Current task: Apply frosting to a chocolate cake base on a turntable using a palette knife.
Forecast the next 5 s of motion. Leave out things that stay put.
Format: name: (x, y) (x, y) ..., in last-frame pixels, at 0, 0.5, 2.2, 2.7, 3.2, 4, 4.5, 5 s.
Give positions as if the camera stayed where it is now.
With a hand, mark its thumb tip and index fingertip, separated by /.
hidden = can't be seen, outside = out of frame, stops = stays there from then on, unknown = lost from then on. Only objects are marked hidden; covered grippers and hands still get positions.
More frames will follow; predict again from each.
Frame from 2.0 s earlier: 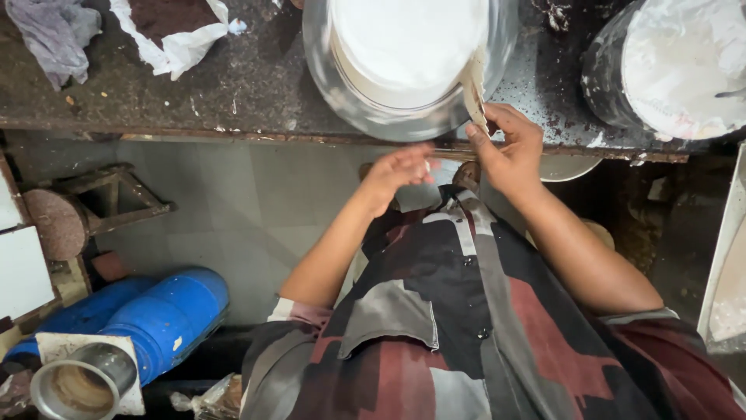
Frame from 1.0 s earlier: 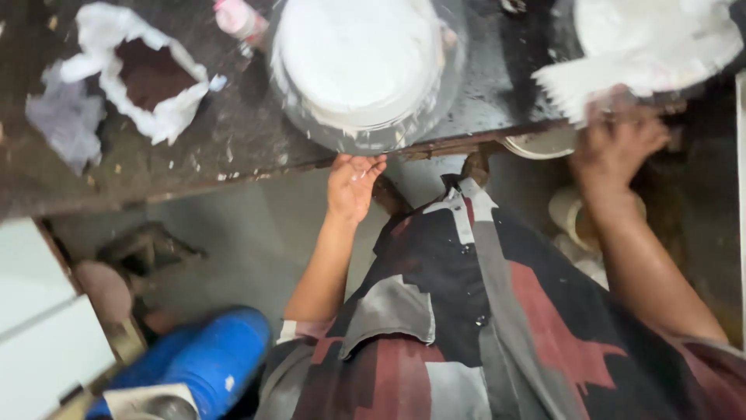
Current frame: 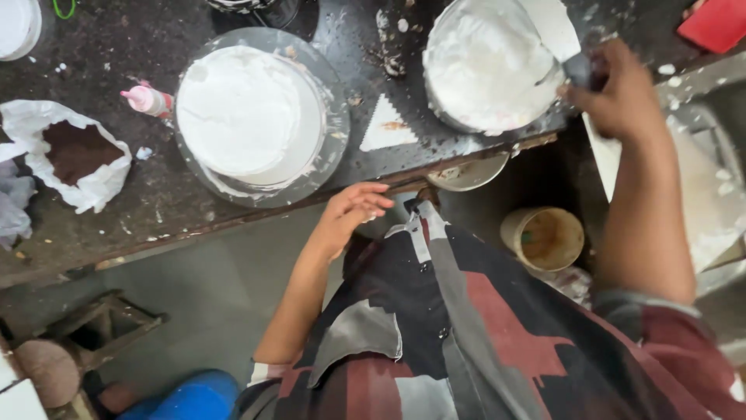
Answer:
long black-handled palette knife: (559, 37) (570, 22) (610, 191) (608, 192) (631, 174) (664, 188) (642, 176) (636, 158)
left hand: (371, 211)/(385, 186) (522, 152)/(514, 127) (522, 216)/(537, 196) (552, 215)/(538, 196) (572, 208)/(553, 197) (581, 215)/(560, 204) (569, 214)/(546, 205) (565, 208)/(540, 200)
right hand: (563, 92)/(592, 50) (545, 91)/(540, 95) unknown

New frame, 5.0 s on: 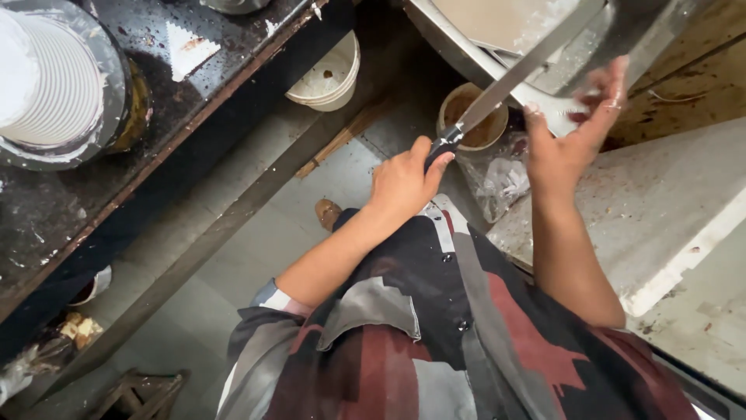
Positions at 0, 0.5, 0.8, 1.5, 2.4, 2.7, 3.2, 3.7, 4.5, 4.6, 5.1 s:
white frosted cake: (41, 79) (41, 79) (41, 79) (41, 79) (41, 79) (41, 79) (41, 79) (199, 178) (232, 144) stops
round metal turntable: (49, 86) (49, 86) (49, 86) (49, 86) (49, 86) (49, 86) (49, 86) (221, 187) (252, 155) stops
long black-handled palette knife: (513, 77) (592, 196) (475, 121) (336, 130) (213, 189) (291, 155) (310, 117) (283, 90) (223, 173) (240, 159) (421, 80)
left hand: (451, 158)/(427, 155) (469, 212)/(444, 196) (408, 197)/(404, 189) (263, 191)/(249, 172) (253, 222)/(256, 211) (298, 221)/(301, 191) (315, 197)/(327, 201) (241, 201)/(246, 195) (265, 222)/(249, 215) (295, 224)/(287, 203) (369, 198)/(362, 199)
right hand: (526, 112)/(597, 75) (683, 148)/(687, 142) (612, 161)/(620, 148) (369, 154)/(347, 138) (215, 195)/(218, 194) (292, 136)/(306, 145) (417, 101)/(404, 55) (304, 107)/(296, 92) (252, 192)/(226, 178) (262, 188)/(242, 177) (554, 51)/(543, 37)

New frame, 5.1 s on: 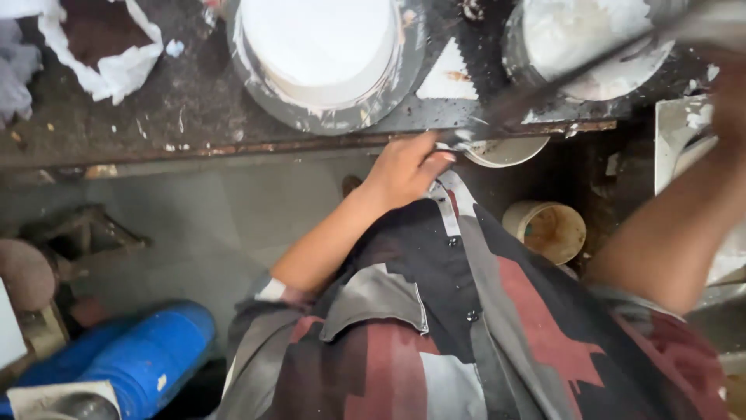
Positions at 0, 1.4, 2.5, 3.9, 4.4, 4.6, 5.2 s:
white frosted cake: (317, 44) (313, 57) (247, 63) (247, 63) (247, 63) (271, 60) (315, 43)
round metal turntable: (326, 64) (320, 81) (252, 82) (252, 82) (252, 82) (275, 78) (322, 63)
long black-handled palette knife: (559, 79) (336, 51) (428, 39) (513, 157) (445, 41) (432, 14) (400, 12)
left hand: (448, 160)/(434, 159) (294, 123)/(295, 112) (414, 149)/(399, 151) (449, 189)/(433, 162) (402, 139)/(396, 147) (320, 110)/(271, 104) (321, 121)/(326, 118)
right hand: (622, 122)/(616, 106) (375, 82)/(379, 68) (420, 104)/(428, 61) (514, 92)/(508, 86) (433, 106)/(436, 66) (441, 75)/(450, 58) (421, 61)/(437, 50)

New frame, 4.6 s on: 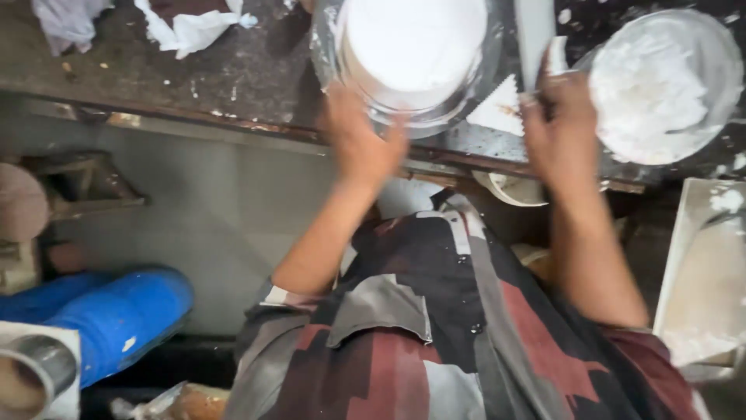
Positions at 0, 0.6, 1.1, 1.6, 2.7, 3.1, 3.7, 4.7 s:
white frosted cake: (414, 47) (409, 42) (383, 42) (383, 42) (403, 43) (376, 37) (376, 37) (407, 42)
round metal turntable: (408, 65) (406, 62) (383, 62) (383, 62) (404, 65) (380, 58) (380, 58) (407, 62)
long black-handled palette knife: (534, 41) (499, 32) (471, 56) (515, 65) (477, 36) (465, 77) (518, 65) (483, 24)
left hand: (402, 106)/(359, 89) (381, 117)/(385, 116) (437, 166)/(446, 141) (438, 159)/(433, 160) (384, 119)/(385, 118) (429, 158)/(441, 140) (444, 158)/(436, 154) (358, 111)/(320, 82)
right hand: (525, 99)/(539, 86) (507, 82)/(524, 76) (466, 86)/(458, 83) (638, 144)/(643, 126) (487, 81)/(500, 75) (456, 104)/(439, 86) unknown

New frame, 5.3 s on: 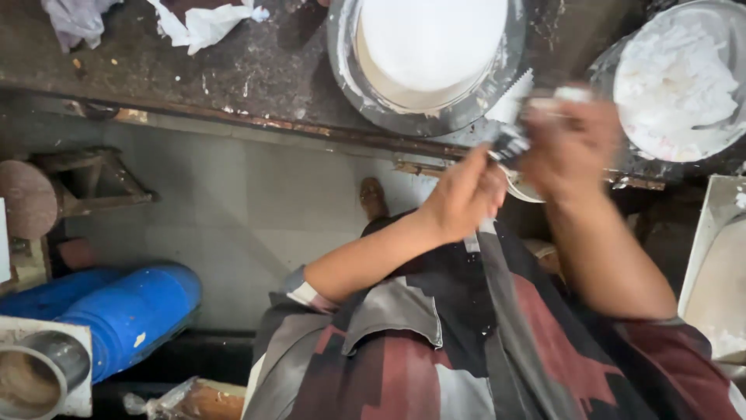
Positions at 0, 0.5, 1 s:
long black-handled palette knife: (542, 93) (537, 74) (579, 44)
left hand: (494, 170)/(500, 145) (468, 164)/(461, 172) (393, 116)/(387, 105)
right hand: (533, 110)/(529, 119) (628, 149)/(633, 118) (578, 104)/(591, 96)

